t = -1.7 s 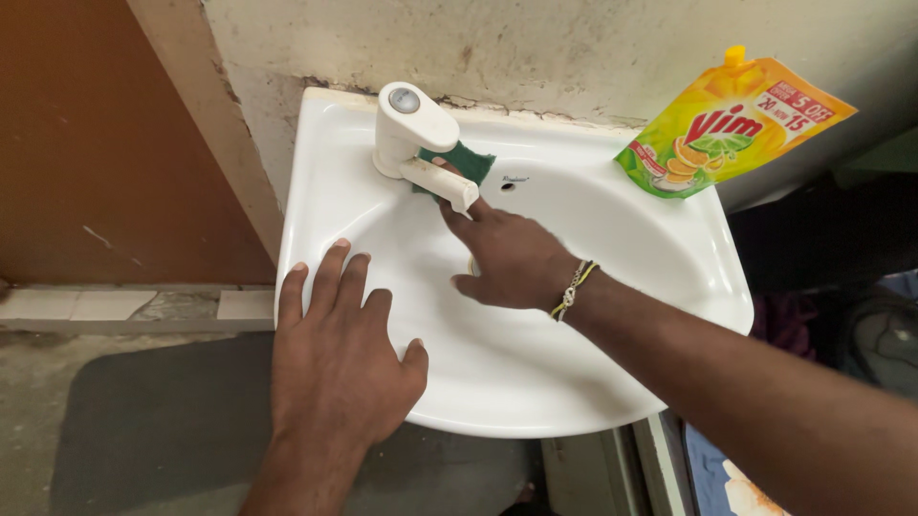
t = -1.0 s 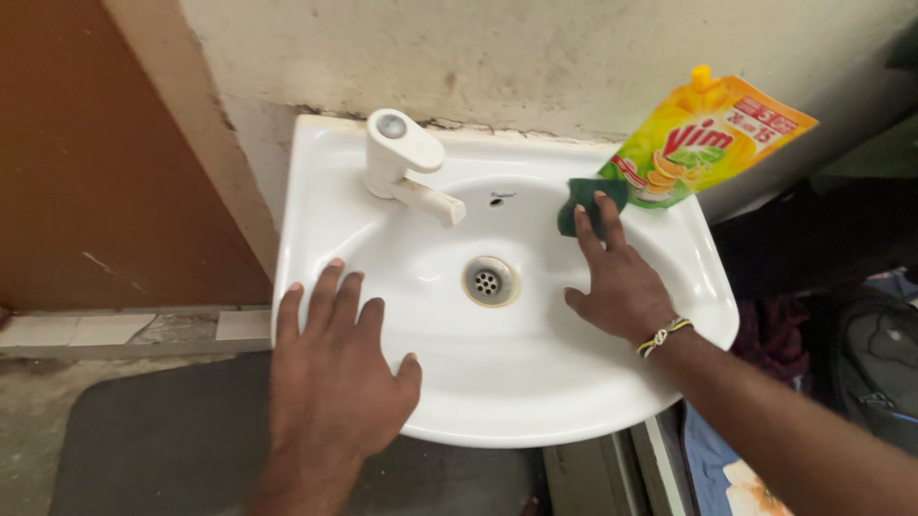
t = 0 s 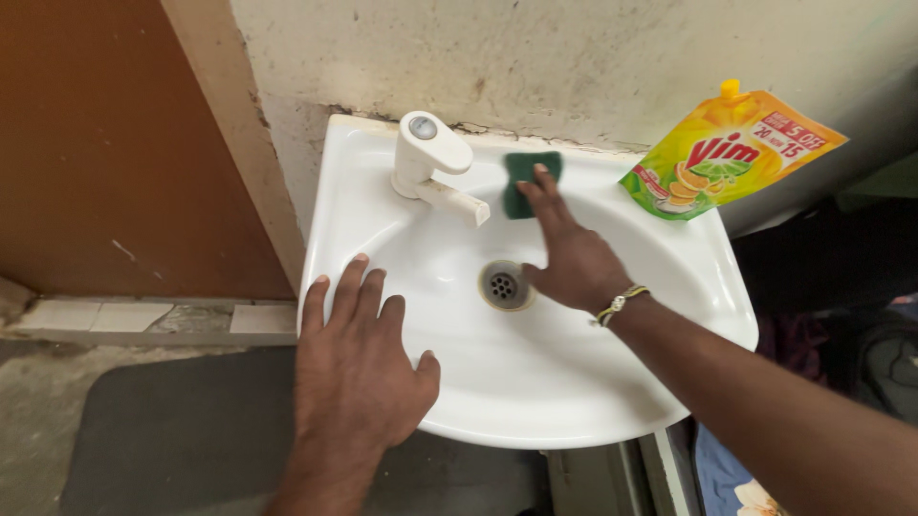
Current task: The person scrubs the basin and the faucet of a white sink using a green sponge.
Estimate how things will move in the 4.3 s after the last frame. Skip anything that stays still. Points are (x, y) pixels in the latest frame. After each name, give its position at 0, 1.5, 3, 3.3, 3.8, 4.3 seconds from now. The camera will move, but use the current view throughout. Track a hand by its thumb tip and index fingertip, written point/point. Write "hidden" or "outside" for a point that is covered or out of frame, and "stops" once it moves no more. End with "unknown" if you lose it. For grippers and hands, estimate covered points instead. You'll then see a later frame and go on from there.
green scouring sponge: (531, 183) (613, 244) (805, 116) (804, 114) (842, 108) (762, 159)
yellow-green Vim dish soap pouch: (720, 158) (691, 201) (721, 160) (716, 158) (718, 160) (727, 150)
right hand: (525, 276)/(527, 181) (629, 253)/(610, 230) (807, 117)/(801, 119) (809, 134)/(812, 128) (837, 97)/(828, 100) (761, 174)/(773, 155)

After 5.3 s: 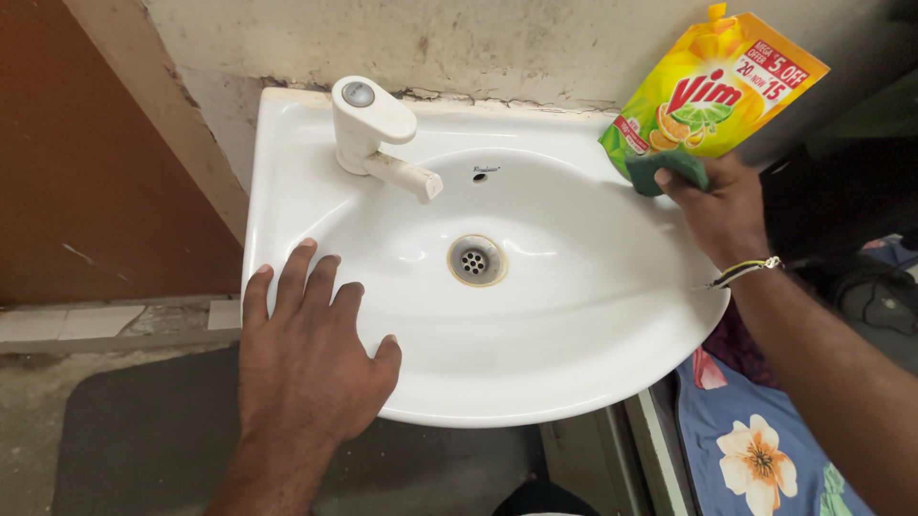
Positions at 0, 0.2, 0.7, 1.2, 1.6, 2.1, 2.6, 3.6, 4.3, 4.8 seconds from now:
green scouring sponge: (666, 172) (720, 180) (676, 247) (598, 195) (507, 162) (408, 180) (523, 156) (652, 346) (319, 314) (365, 192)
left hand: (386, 339)/(349, 284) (387, 341)/(350, 286) (387, 340)/(356, 277) (305, 250)/(211, 185) (338, 246)/(240, 188) (335, 245)/(243, 194) (332, 241)/(239, 197) (323, 246)/(236, 212) (261, 239)/(255, 220) (260, 413)/(236, 383)
right hand: (659, 178)/(666, 160) (711, 188)/(735, 165) (672, 269)/(684, 236) (607, 219)/(607, 182) (519, 176)/(511, 142) (438, 183)/(404, 159) (533, 172)/(529, 138) (678, 362)/(633, 322) (319, 325)/(336, 314) (360, 181)/(383, 203)

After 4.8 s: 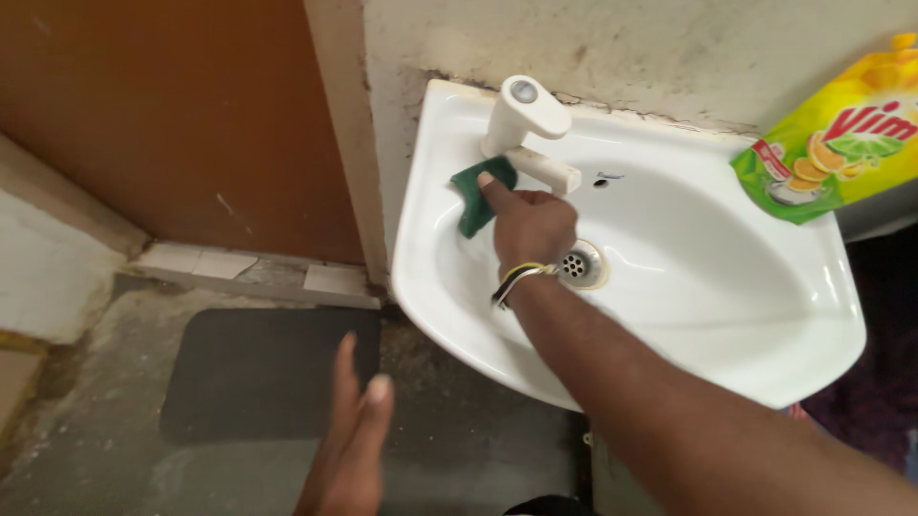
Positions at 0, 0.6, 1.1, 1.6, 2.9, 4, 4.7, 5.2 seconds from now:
green scouring sponge: (483, 192) (497, 185) (493, 181) (436, 218) (425, 153) (429, 133) (431, 135) (450, 103)
left hand: (369, 373)/(342, 346) (342, 440)/(333, 441) (359, 439)/(352, 437) (359, 341)/(332, 301) (396, 181)/(382, 196) (392, 180)/(390, 201) stops
right hand: (482, 181)/(497, 205) (489, 198)/(512, 175) (414, 221)/(474, 165) (395, 288)/(420, 207) (409, 191)/(429, 140) (389, 191)/(433, 173) (402, 195)/(434, 168) (391, 185)/(427, 176)

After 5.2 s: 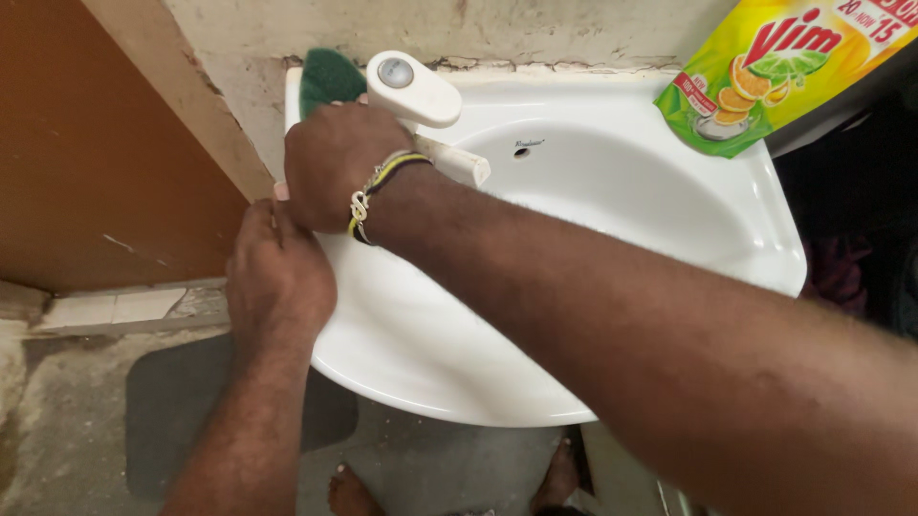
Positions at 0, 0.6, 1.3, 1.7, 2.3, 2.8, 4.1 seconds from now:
green scouring sponge: (331, 83) (310, 154) (382, 340) (638, 344) (671, 214) (587, 129) (497, 131)
left hand: (282, 192)/(288, 207) (279, 185)/(286, 200) (304, 211)/(278, 221) (303, 206)/(276, 217) (293, 209)/(275, 227) (301, 203)/(275, 216) (304, 202)/(284, 215)
right hand: (283, 198)/(328, 176) (374, 259)/(320, 170) (418, 402)/(389, 343) (639, 409)/(641, 344) (662, 298)/(688, 221) (573, 225)/(596, 126) (518, 170)/(482, 106)

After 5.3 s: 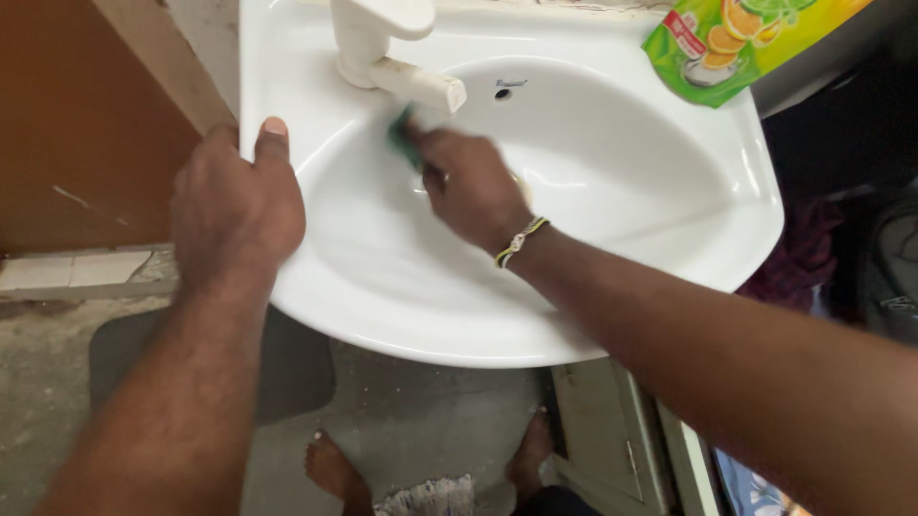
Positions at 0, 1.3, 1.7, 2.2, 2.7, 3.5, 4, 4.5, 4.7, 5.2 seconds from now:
green scouring sponge: (407, 138) (417, 188) (453, 172) (574, 209) (389, 218) (561, 186) (445, 263) (475, 281) (524, 161) (482, 130)
left hand: (273, 118)/(241, 134) (275, 134)/(254, 156) (272, 131)/(238, 151) (262, 125)/(250, 159) (264, 126)/(242, 158) (261, 111)/(230, 141) (260, 136)/(242, 164) (260, 130)/(251, 161) (264, 130)/(250, 157) (270, 132)/(253, 160)
right hand: (430, 175)/(400, 140) (383, 252)/(412, 169) (440, 246)/(437, 173) (578, 254)/(565, 225) (432, 268)/(382, 232) (559, 232)/(560, 224) (464, 292)/(446, 277) (505, 295)/(475, 261) (563, 167)/(552, 132) (415, 88)/outside

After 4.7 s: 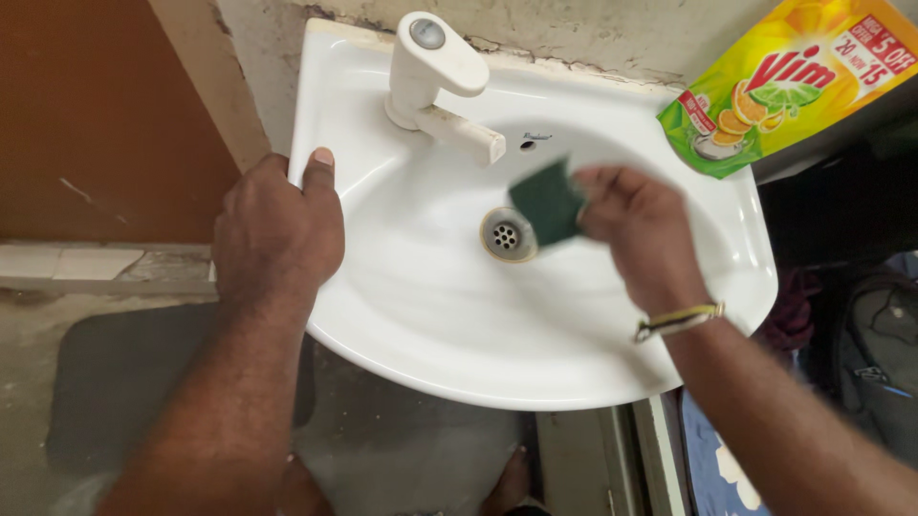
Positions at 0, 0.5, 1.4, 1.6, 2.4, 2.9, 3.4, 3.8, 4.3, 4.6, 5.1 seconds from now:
green scouring sponge: (548, 202) (513, 172) (439, 108) (445, 106) (469, 100) (483, 96) (503, 117) (488, 109) (457, 111) (466, 85) (460, 76)
left hand: (321, 157)/(299, 179) (325, 159)/(301, 181) (313, 164)/(293, 192) (314, 164)/(294, 194) (313, 163)/(293, 188) (310, 162)/(286, 186) (308, 167)/(277, 190) (314, 166)/(282, 186) (314, 164)/(276, 185) stops
right hand: (584, 210)/(576, 178) (460, 131)/(427, 43) (449, 104)/(448, 104) (457, 105)/(454, 105) (438, 108)/(429, 76) (505, 143)/(476, 91) (522, 147)/(511, 119) (502, 138)/(483, 95) (483, 156)/(447, 114) (483, 161)/(434, 117) (479, 163)/(428, 101)

